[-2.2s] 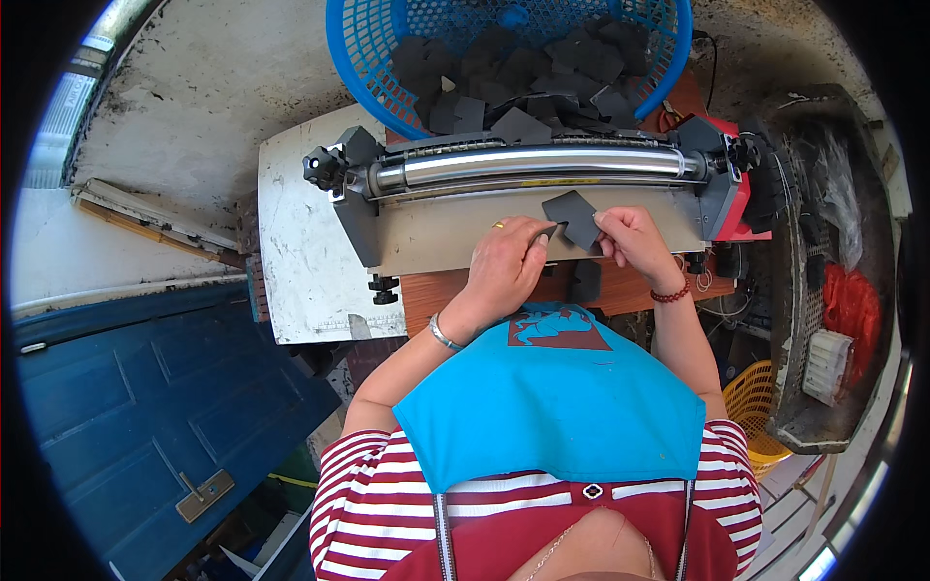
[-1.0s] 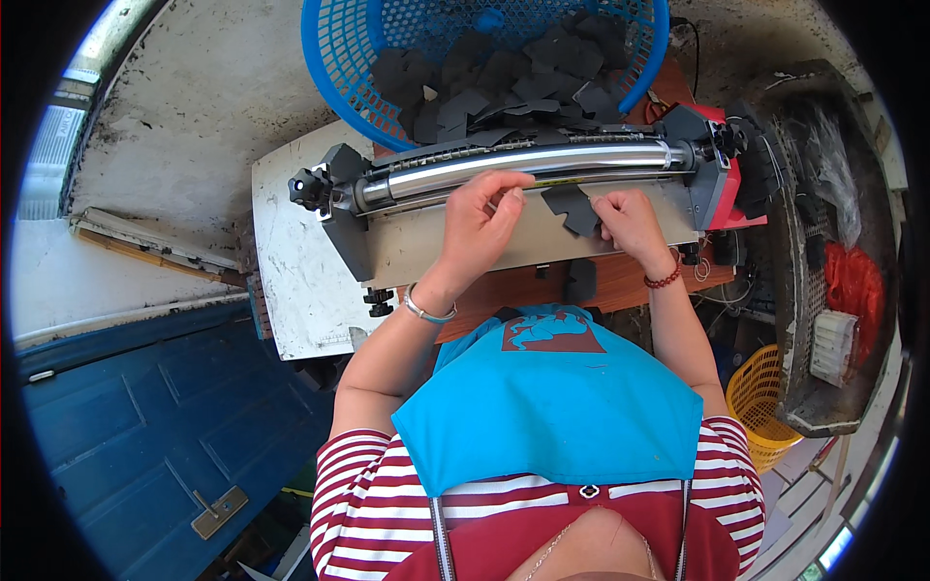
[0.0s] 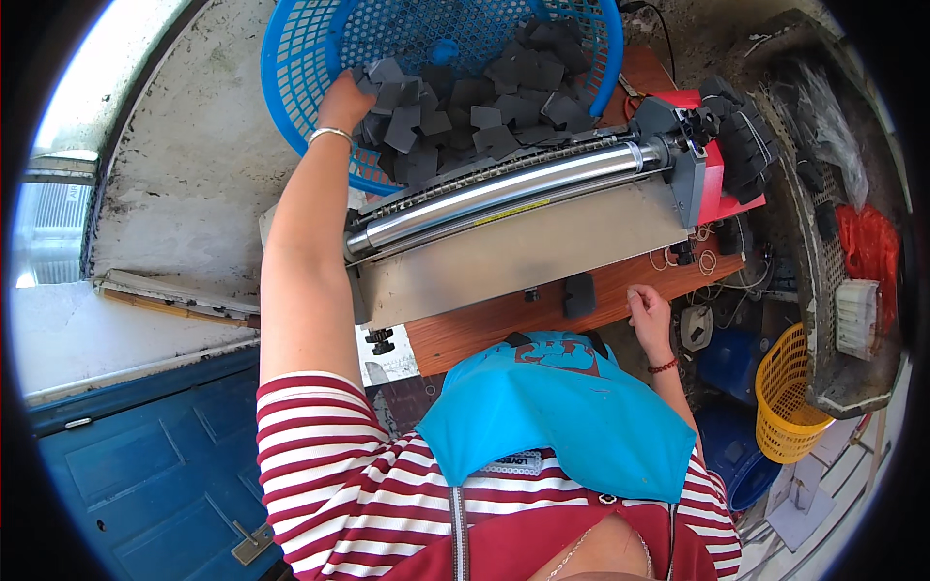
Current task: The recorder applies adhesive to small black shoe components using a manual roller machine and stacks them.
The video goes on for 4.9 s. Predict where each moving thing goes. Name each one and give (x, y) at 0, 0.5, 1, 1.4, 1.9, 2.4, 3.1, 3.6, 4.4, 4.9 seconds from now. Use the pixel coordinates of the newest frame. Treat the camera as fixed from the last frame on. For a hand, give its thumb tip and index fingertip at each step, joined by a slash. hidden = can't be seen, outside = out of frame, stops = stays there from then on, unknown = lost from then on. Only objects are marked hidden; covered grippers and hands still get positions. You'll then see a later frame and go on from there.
stack of black shoe pieces: (578, 293) (577, 297) (575, 297) (573, 294) (578, 297) (584, 296) (605, 321) (600, 322) (585, 293) (545, 279)
left hand: (370, 98)/(352, 78) (399, 86)/(400, 60) (558, 335)/(565, 308) (563, 309)/(551, 290) (569, 308)/(571, 299) (572, 320)/(567, 274) (597, 315)/(594, 301) (607, 313)/(607, 294) (591, 280)/(602, 269) (549, 260)/(556, 251)
right hand: (627, 292)/(626, 292) (576, 307)/(595, 286) (572, 304)/(590, 290) (572, 307)/(590, 286) (575, 310)/(582, 286) (589, 309)/(590, 277) (614, 316)/(602, 306) (622, 311)/(602, 308) (618, 278)/(589, 297) (592, 284)/(599, 273)

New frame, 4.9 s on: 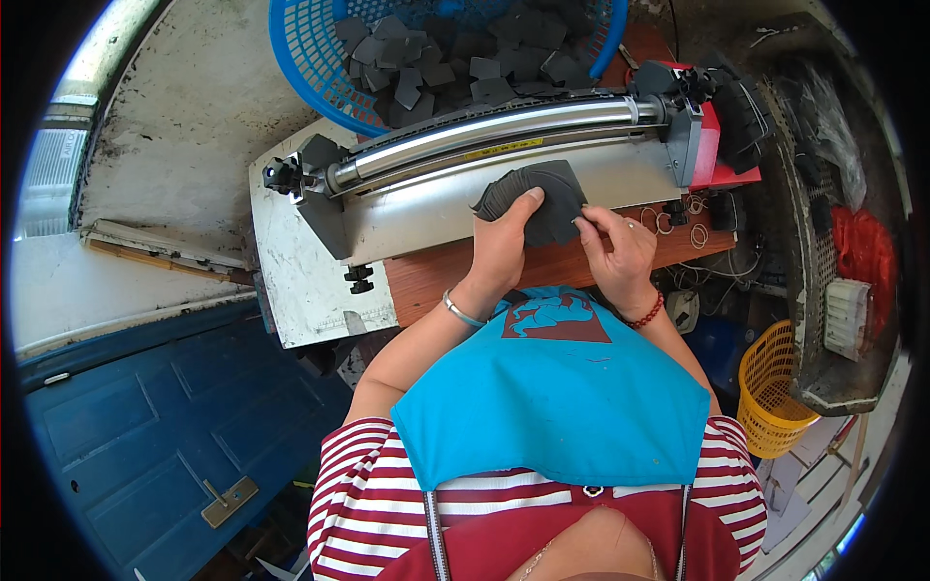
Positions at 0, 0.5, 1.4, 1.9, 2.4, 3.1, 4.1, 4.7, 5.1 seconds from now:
stack of black shoe pieces: (532, 200) (502, 198) (446, 195) (448, 191) (448, 191) (456, 190) (454, 191) (439, 190) (445, 191)
black notched shoe piece: hidden hidden hidden (469, 185) (516, 171) hidden hidden hidden hidden
black notched shoe piece: hidden hidden hidden hidden hidden hidden (476, 186) (514, 184) hidden
left hand: (537, 192)/(545, 185) (496, 192)/(500, 184) (442, 194)/(449, 183) (444, 189)/(450, 178) (446, 188)/(453, 178) (456, 187)/(461, 175) (451, 189)/(456, 176) (438, 187)/(442, 175) (450, 186)/(455, 171)
right hand: (581, 220)/(588, 209) (569, 195)/(567, 200) (531, 188)/(549, 205) (497, 191)/(509, 204) (526, 176)/(546, 192) (507, 179)/(526, 198) (513, 176)/(534, 197) (529, 181)/(547, 197) (507, 190)/(522, 205)

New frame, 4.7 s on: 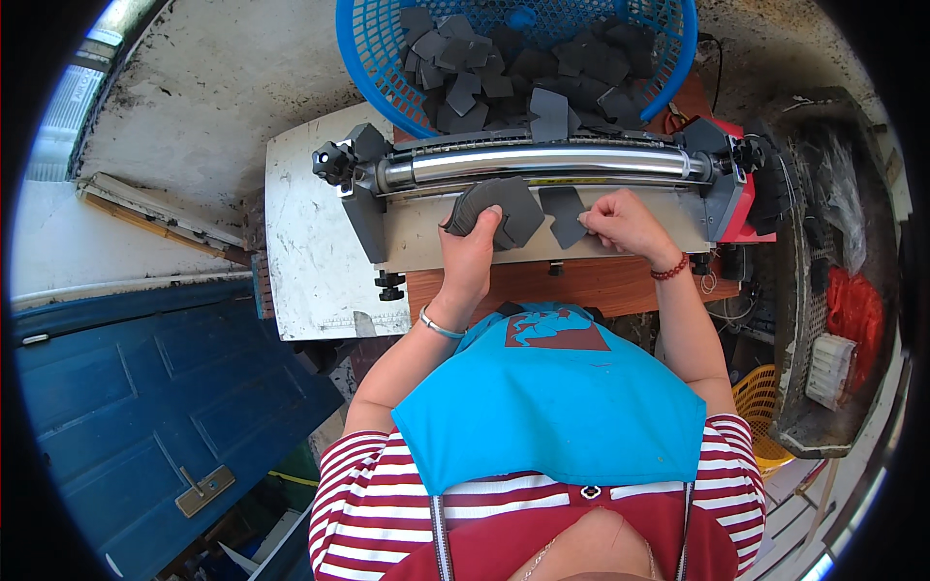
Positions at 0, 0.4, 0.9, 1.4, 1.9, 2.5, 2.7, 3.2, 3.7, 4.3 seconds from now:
stack of black shoe pieces: (497, 211) (503, 213) (515, 211) (509, 211) (507, 209) (516, 209) (496, 218) (522, 227) (536, 247) (531, 245)
black notched shoe piece: hidden hidden hidden hidden hidden (539, 205) (550, 214) (565, 214) (569, 221) (578, 225)
left hand: (497, 208)/(502, 196) (510, 209)/(515, 195) (527, 211)/(531, 196) (512, 210)/(519, 197) (511, 205)/(518, 197) (520, 206)/(527, 198) (515, 211)/(521, 201) (541, 232)/(551, 219) (551, 256)/(561, 240) (543, 253)/(548, 245)
right hand: (579, 216)/(593, 234) (561, 222)/(571, 238) (552, 217)/(564, 231) (569, 216)/(574, 236) (556, 210)/(565, 236) (554, 213)/(568, 238) (566, 219)/(582, 244) (579, 220)/(588, 240) (580, 227)/(586, 232) (603, 214)/(591, 238)

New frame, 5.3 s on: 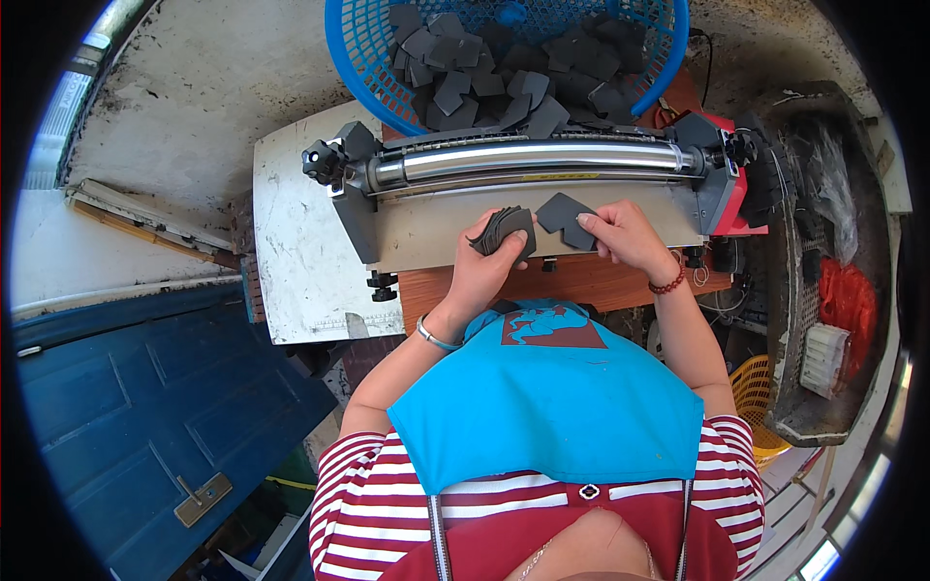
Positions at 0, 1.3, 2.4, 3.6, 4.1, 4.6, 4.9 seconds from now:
stack of black shoe pieces: (504, 231) (513, 214) (505, 209) (499, 211) (489, 218) stops
left hand: (524, 234)/(534, 221) (518, 203)/(526, 195) (510, 197)/(521, 193) (504, 200)/(517, 198) (503, 211)/(509, 208) (512, 210)/(520, 211) (510, 210)/(516, 215)
right hand: (578, 217)/(590, 242) (557, 207)/(568, 230) (560, 219)/(564, 237) (556, 217)/(562, 237) (562, 219)/(566, 238) stops

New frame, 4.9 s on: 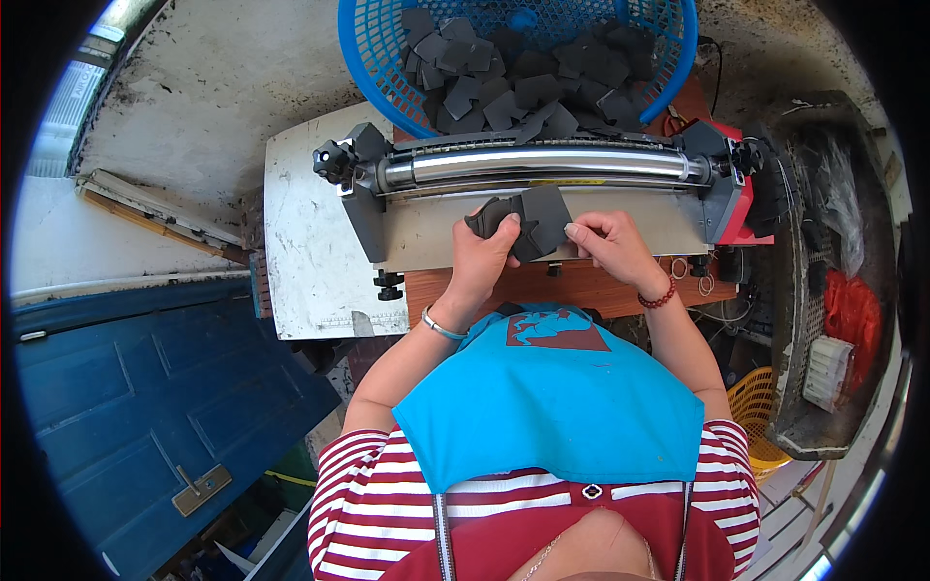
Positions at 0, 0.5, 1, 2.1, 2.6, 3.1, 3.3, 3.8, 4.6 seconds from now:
black notched shoe piece: hidden (535, 214) (568, 209) hidden hidden hidden hidden hidden hidden
black notched shoe piece: hidden hidden hidden hidden hidden (536, 212) (539, 213) (563, 209) hidden
black notched shoe piece: hidden hidden hidden hidden hidden hidden hidden (520, 204) (564, 209)
left hand: (516, 214)/(521, 219) (506, 213)/(514, 213) (503, 208)/(512, 212) (514, 205)/(521, 202) (524, 206)/(529, 201) (515, 202)/(526, 202) (509, 202)/(521, 204) (492, 199)/(508, 197) (507, 204)/(517, 199)
right hand: (570, 228)/(573, 247) (567, 209)/(573, 234) (585, 209)/(594, 231) (555, 221)/(564, 245) (565, 201)/(574, 222) (557, 226)/(565, 242) (561, 225)/(566, 241) (573, 214)/(589, 233) (573, 211)/(587, 232)

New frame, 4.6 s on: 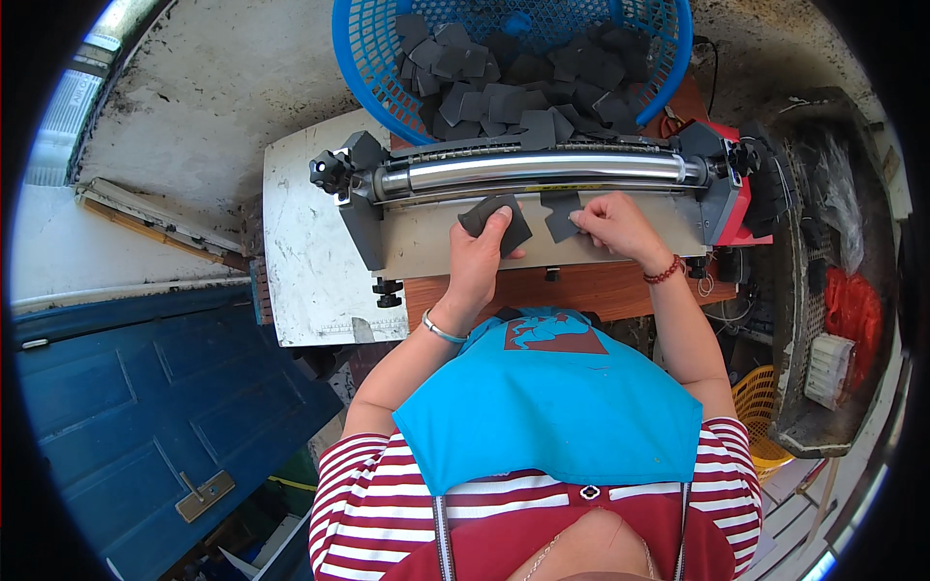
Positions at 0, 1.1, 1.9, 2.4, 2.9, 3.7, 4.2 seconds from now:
black notched shoe piece: hidden hidden (505, 216) (554, 208) (533, 127) hidden hidden
left hand: (503, 210)/(513, 205) (525, 207)/(542, 206) (510, 210)/(536, 211) (515, 225)/(523, 204) (527, 240)/(539, 231) (526, 241)/(539, 235) (531, 252)/(543, 244)
right hand: (569, 216)/(583, 236) (542, 227)/(552, 240) (548, 218)/(559, 240) (563, 212)/(575, 233) (560, 123)/(574, 101) (602, 67)/(618, 51) (687, 94)/(678, 94)

